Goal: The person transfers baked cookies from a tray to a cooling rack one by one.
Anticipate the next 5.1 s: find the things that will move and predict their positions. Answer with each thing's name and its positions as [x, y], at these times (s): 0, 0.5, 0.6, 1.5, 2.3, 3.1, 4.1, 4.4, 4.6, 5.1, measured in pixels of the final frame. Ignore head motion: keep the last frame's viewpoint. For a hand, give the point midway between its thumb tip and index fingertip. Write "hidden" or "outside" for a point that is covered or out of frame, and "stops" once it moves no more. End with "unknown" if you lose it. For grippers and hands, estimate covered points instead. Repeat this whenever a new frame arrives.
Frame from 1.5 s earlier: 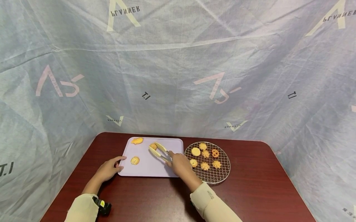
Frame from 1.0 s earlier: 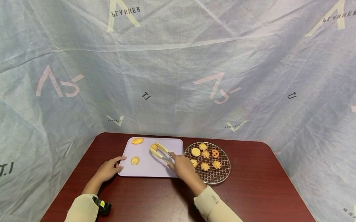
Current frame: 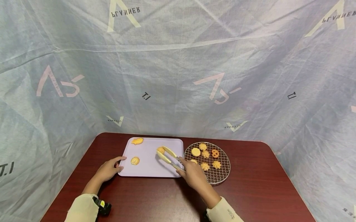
yellow-tipped metal tongs: [175, 162] [180, 163] [182, 164] [206, 172] [217, 183] [216, 184] [205, 181] [197, 179] [191, 178] [183, 175]
swirled round cookie: [161, 150] [166, 152] [168, 152] [190, 158] [200, 169] [199, 172] stops
right hand: [178, 164] [182, 167] [184, 167] [209, 176] [222, 188] [222, 190] [209, 185] [200, 182] [195, 181] [185, 178]

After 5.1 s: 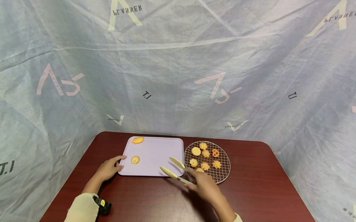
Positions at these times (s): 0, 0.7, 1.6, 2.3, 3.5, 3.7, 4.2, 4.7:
yellow-tipped metal tongs: [183, 175] [172, 171] [159, 169] [150, 166] [157, 166] [159, 166] [166, 166] [175, 167]
pale round cookie with a dark center: [135, 160] [135, 160] [135, 160] [135, 160] [142, 158] [145, 157] [152, 157] [161, 156]
right hand: [186, 177] [175, 173] [161, 171] [152, 167] [159, 167] [162, 167] [168, 168] [178, 169]

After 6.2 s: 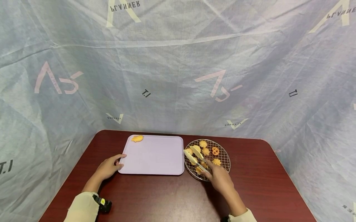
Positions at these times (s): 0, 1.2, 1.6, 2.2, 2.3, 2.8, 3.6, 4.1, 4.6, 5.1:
yellow-tipped metal tongs: [201, 163] [203, 162] [203, 162] [197, 159] [196, 159] [188, 155] [178, 153] [170, 153] [166, 154] [162, 153]
right hand: [204, 166] [205, 165] [205, 164] [199, 162] [198, 161] [190, 157] [179, 155] [173, 154] [168, 155] [164, 154]

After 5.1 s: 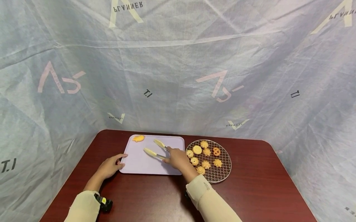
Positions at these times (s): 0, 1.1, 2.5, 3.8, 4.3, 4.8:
yellow-tipped metal tongs: [163, 153] [152, 148] [152, 149] [160, 153] [164, 155] [169, 157]
oblong orange-yellow cookie: [139, 138] [139, 138] [139, 141] [146, 143] [150, 145] [155, 146]
right hand: [165, 154] [155, 150] [155, 152] [162, 156] [167, 158] [172, 161]

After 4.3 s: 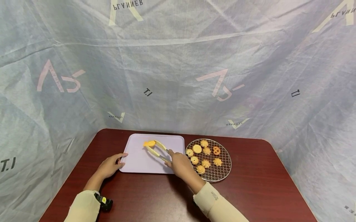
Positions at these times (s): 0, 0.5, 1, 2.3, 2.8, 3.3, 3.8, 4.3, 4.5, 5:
yellow-tipped metal tongs: [164, 154] [169, 156] [176, 158] [204, 167] [215, 173] [227, 179] [235, 188] stops
oblong orange-yellow cookie: [150, 144] [155, 145] [161, 146] [188, 150] [198, 153] [209, 158] [216, 168] [215, 172] stops
right hand: [167, 157] [172, 160] [179, 162] [207, 171] [218, 176] [229, 182] [238, 193] [238, 196] stops

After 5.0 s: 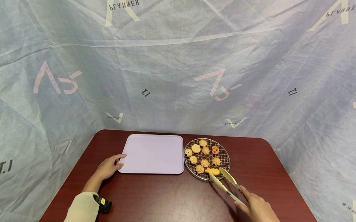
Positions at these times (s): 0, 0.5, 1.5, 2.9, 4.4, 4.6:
yellow-tipped metal tongs: [234, 190] [235, 187] [244, 178] [247, 168] [250, 163] [250, 163]
right hand: [238, 195] [238, 193] [247, 184] [250, 173] [254, 168] [253, 167]

